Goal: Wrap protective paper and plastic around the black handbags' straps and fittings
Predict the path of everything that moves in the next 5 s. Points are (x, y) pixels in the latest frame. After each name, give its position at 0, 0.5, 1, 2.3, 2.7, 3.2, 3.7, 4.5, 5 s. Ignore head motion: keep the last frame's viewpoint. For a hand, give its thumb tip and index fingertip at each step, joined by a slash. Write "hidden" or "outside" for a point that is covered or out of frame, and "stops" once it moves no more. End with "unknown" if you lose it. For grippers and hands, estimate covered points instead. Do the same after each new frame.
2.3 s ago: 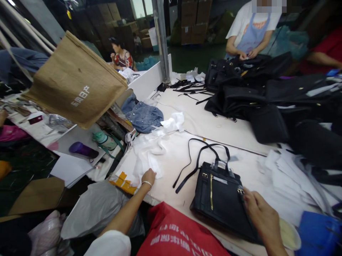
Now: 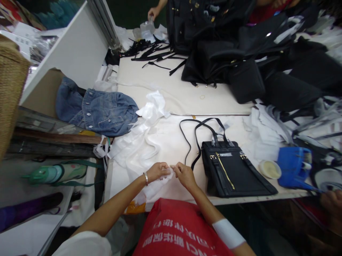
left hand: (171, 172)/(169, 173) (168, 172)/(165, 173) (158, 170)/(157, 172) (170, 170)/(169, 172) (172, 172)/(172, 173) (175, 171)/(174, 174) (174, 169)/(173, 171) (169, 167)/(168, 168) (168, 168)/(167, 169)
right hand: (173, 166)/(176, 174) (170, 167)/(172, 175) (173, 177)/(172, 175) (177, 169)/(177, 175) (177, 167)/(178, 174) (179, 166)/(181, 174) (180, 167)/(180, 173) (185, 171)/(189, 168) (190, 161)/(190, 164)

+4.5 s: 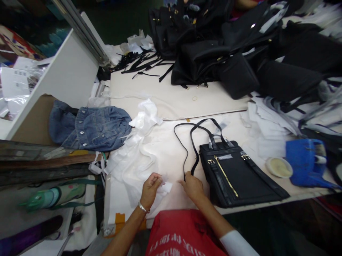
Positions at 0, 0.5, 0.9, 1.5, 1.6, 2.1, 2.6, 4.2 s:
translucent plastic strap sleeve: (164, 183) (164, 186) (165, 186) (169, 185) (169, 184) (171, 180) (174, 179) (172, 182)
left hand: (162, 180)/(162, 181) (161, 181)/(161, 182) (163, 182)/(163, 183) (167, 181)/(167, 181) (168, 180)/(167, 180) (169, 177)/(169, 179) (171, 176)/(172, 178) (173, 174)/(173, 179)
right hand: (183, 181)/(187, 177) (183, 172)/(184, 174) (177, 171)/(179, 175) (177, 174)/(178, 177) (178, 173)/(178, 175) (184, 164)/(183, 166) (183, 171)/(182, 174) (179, 178)/(178, 180)

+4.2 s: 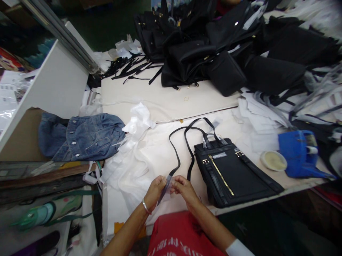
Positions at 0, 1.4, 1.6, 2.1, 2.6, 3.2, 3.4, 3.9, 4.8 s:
left hand: (166, 178)/(167, 183) (174, 188)/(173, 186) (172, 186)/(173, 189) (173, 186)/(173, 187) (172, 186)/(172, 188) (167, 186)/(167, 188) (166, 186)/(167, 189) (166, 186)/(167, 191) (169, 186)/(171, 189)
right hand: (173, 181)/(172, 183) (179, 182)/(180, 177) (179, 182)/(179, 180) (179, 187)/(176, 187) (180, 190)/(178, 190) (189, 185)/(192, 181) (190, 185)/(190, 182) (185, 180)/(187, 179) (179, 183)/(181, 184)

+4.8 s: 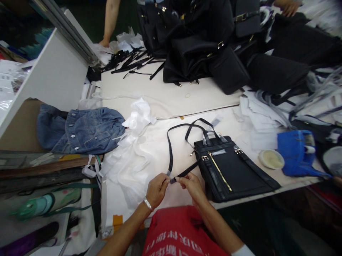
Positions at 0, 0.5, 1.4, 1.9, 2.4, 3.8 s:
black handbag with gold zipper: (231, 170) (231, 170) (231, 170) (232, 169) (241, 172) (309, 195)
translucent plastic strap sleeve: (170, 179) (170, 178) (173, 177) (172, 175) (190, 165) (254, 177)
left hand: (168, 180)/(170, 183) (170, 179)/(171, 182) (175, 177)/(175, 181) (176, 174)/(176, 180) (192, 166)/(192, 167) (263, 179)/(258, 183)
right hand: (178, 177)/(181, 179) (178, 177)/(181, 178) (179, 175)/(180, 173) (188, 168)/(187, 169) (213, 162)/(214, 161) (264, 179)/(255, 181)

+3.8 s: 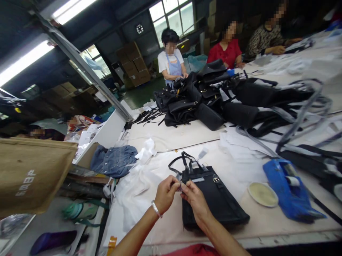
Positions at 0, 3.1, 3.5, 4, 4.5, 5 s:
black handbag with gold zipper: (213, 199) (203, 206) (211, 203) (212, 201) stops
translucent plastic strap sleeve: (178, 183) (155, 240) (175, 251) (177, 239) (177, 226) (181, 227)
left hand: (180, 183)/(180, 187) outside/(136, 248) (178, 215)/(182, 206) (180, 209)/(184, 208) (179, 211)/(180, 211) (181, 211)/(183, 215)
right hand: (184, 185)/(185, 189) (162, 211)/(163, 210) (177, 221)/(176, 215) (184, 208)/(189, 209) (182, 208)/(187, 210) (181, 209)/(187, 212)

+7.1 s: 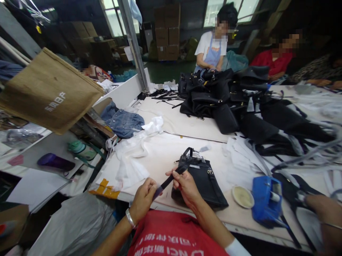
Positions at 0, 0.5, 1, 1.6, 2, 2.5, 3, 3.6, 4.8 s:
black handbag with gold zipper: (200, 183) (206, 184) (209, 180) (206, 174) (207, 175) (207, 175) (207, 173) (205, 174) (209, 171)
translucent plastic strap sleeve: (157, 193) (164, 191) (181, 178) (186, 172) (184, 169) (189, 164) (190, 158) (190, 157) (189, 159)
left hand: (158, 184)/(158, 188) (165, 184)/(164, 189) (179, 175)/(177, 180) (184, 167)/(183, 171) (183, 164)/(182, 168) (188, 159)/(187, 162) (189, 155)/(189, 157) (191, 153)/(189, 156) (195, 151)/(193, 154)
right hand: (173, 173)/(173, 171) (186, 170)/(183, 170) (190, 169)/(185, 172) (193, 164)/(192, 170) (195, 155)/(192, 152) (191, 160)/(190, 161) (194, 156)/(191, 156) (195, 155)/(193, 154) (203, 148)/(202, 152)

